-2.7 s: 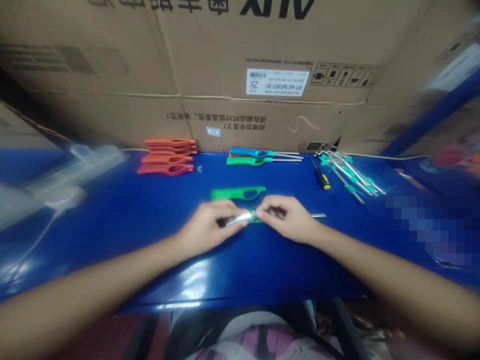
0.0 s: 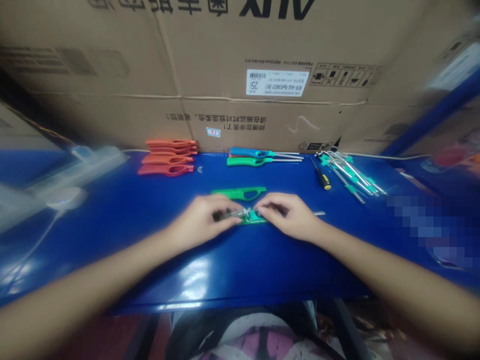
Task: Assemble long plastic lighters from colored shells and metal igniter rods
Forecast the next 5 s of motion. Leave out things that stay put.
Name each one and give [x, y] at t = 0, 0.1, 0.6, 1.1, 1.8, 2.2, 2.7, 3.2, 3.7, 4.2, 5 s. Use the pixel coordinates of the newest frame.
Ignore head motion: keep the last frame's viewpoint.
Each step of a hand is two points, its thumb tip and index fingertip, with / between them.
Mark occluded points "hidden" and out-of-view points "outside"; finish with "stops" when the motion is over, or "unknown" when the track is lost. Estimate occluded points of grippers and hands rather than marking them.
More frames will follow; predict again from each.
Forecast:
left hand: [241, 220]/[245, 211] [238, 220]/[243, 212] [236, 227]/[241, 219] [237, 222]/[239, 219] [233, 219]/[239, 220] [232, 221]/[238, 221] [240, 226]/[253, 218] [237, 225]/[257, 222] stops
right hand: [259, 210]/[255, 212] [261, 208]/[256, 210] [262, 208]/[257, 211] [259, 229]/[242, 218] [261, 228]/[244, 218] [263, 226]/[244, 216] [266, 217]/[264, 217] stops

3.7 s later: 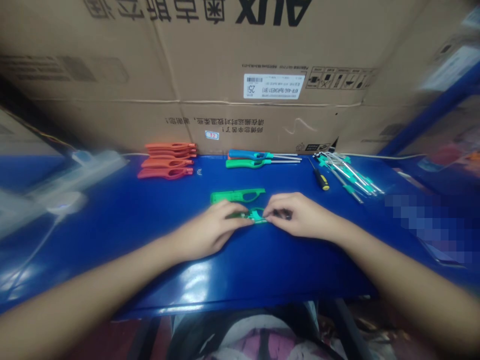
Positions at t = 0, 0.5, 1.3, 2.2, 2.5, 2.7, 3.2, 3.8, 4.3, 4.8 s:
left hand: [236, 227]/[256, 224] [236, 226]/[256, 223] [237, 225]/[257, 221] [236, 224]/[256, 222] [236, 224]/[256, 221] [235, 221]/[252, 216] [230, 210]/[239, 206] [234, 227]/[256, 223] stops
right hand: [269, 218]/[264, 221] [269, 218]/[265, 221] [268, 219]/[263, 221] [265, 218]/[264, 223] [266, 215]/[263, 219] [272, 202]/[262, 202] [268, 215]/[268, 217] [271, 218]/[272, 222] stops

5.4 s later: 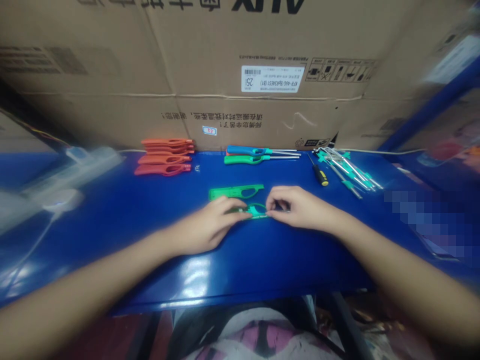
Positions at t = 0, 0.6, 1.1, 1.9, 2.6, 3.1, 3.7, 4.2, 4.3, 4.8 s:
green shell cover half: [236, 191] [236, 191] [236, 191] [236, 191] [256, 185] [250, 204] [244, 209] stops
green lighter body with metal rod: [257, 212] [257, 212] [257, 212] [257, 212] [257, 213] [253, 216] stops
left hand: [233, 223]/[256, 218] [232, 224]/[255, 219] [233, 223]/[255, 218] [232, 224]/[254, 218] [235, 225]/[253, 219] [231, 210]/[243, 196] [234, 222]/[243, 207] [230, 222]/[239, 210] [230, 222]/[238, 210] [236, 222]/[235, 216]
right hand: [271, 213]/[270, 214] [273, 215]/[270, 220] [271, 214]/[269, 218] [268, 200]/[254, 192] [271, 191]/[273, 190] [267, 198]/[257, 195] [258, 217]/[252, 204] [257, 220]/[252, 207] [257, 221]/[252, 208] [261, 217]/[261, 215]

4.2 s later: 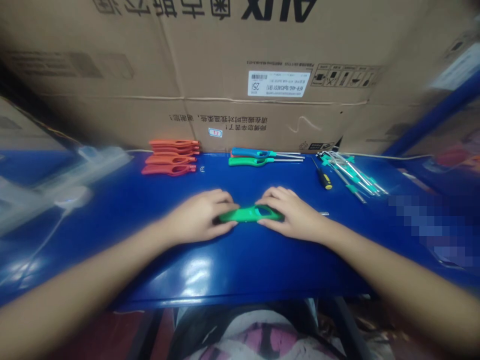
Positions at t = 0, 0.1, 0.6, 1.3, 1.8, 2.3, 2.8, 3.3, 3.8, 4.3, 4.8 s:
green shell cover half: [249, 213] [249, 213] [251, 212] [253, 203] [253, 214] [248, 210] [247, 223] [245, 212] [243, 206] [243, 202] [241, 209]
green lighter body with metal rod: [252, 218] [252, 218] [254, 216] [256, 206] [256, 217] [252, 214] [251, 225] [250, 214] [248, 207] [248, 203] [247, 211]
left hand: [234, 223]/[242, 212] [234, 223]/[242, 211] [239, 223]/[239, 218] [236, 214]/[238, 206] [243, 224]/[248, 218] [245, 215]/[249, 204] [245, 234]/[253, 223] [238, 222]/[247, 213] [236, 214]/[243, 206] [234, 211]/[239, 204] [243, 217]/[234, 227]
right hand: [260, 222]/[255, 209] [260, 222]/[255, 210] [265, 219]/[264, 217] [269, 209]/[275, 207] [261, 222]/[269, 220] [258, 223]/[251, 205] [261, 230]/[252, 224] [269, 216]/[273, 216] [270, 207]/[272, 196] [277, 199]/[274, 197] [274, 210]/[267, 207]

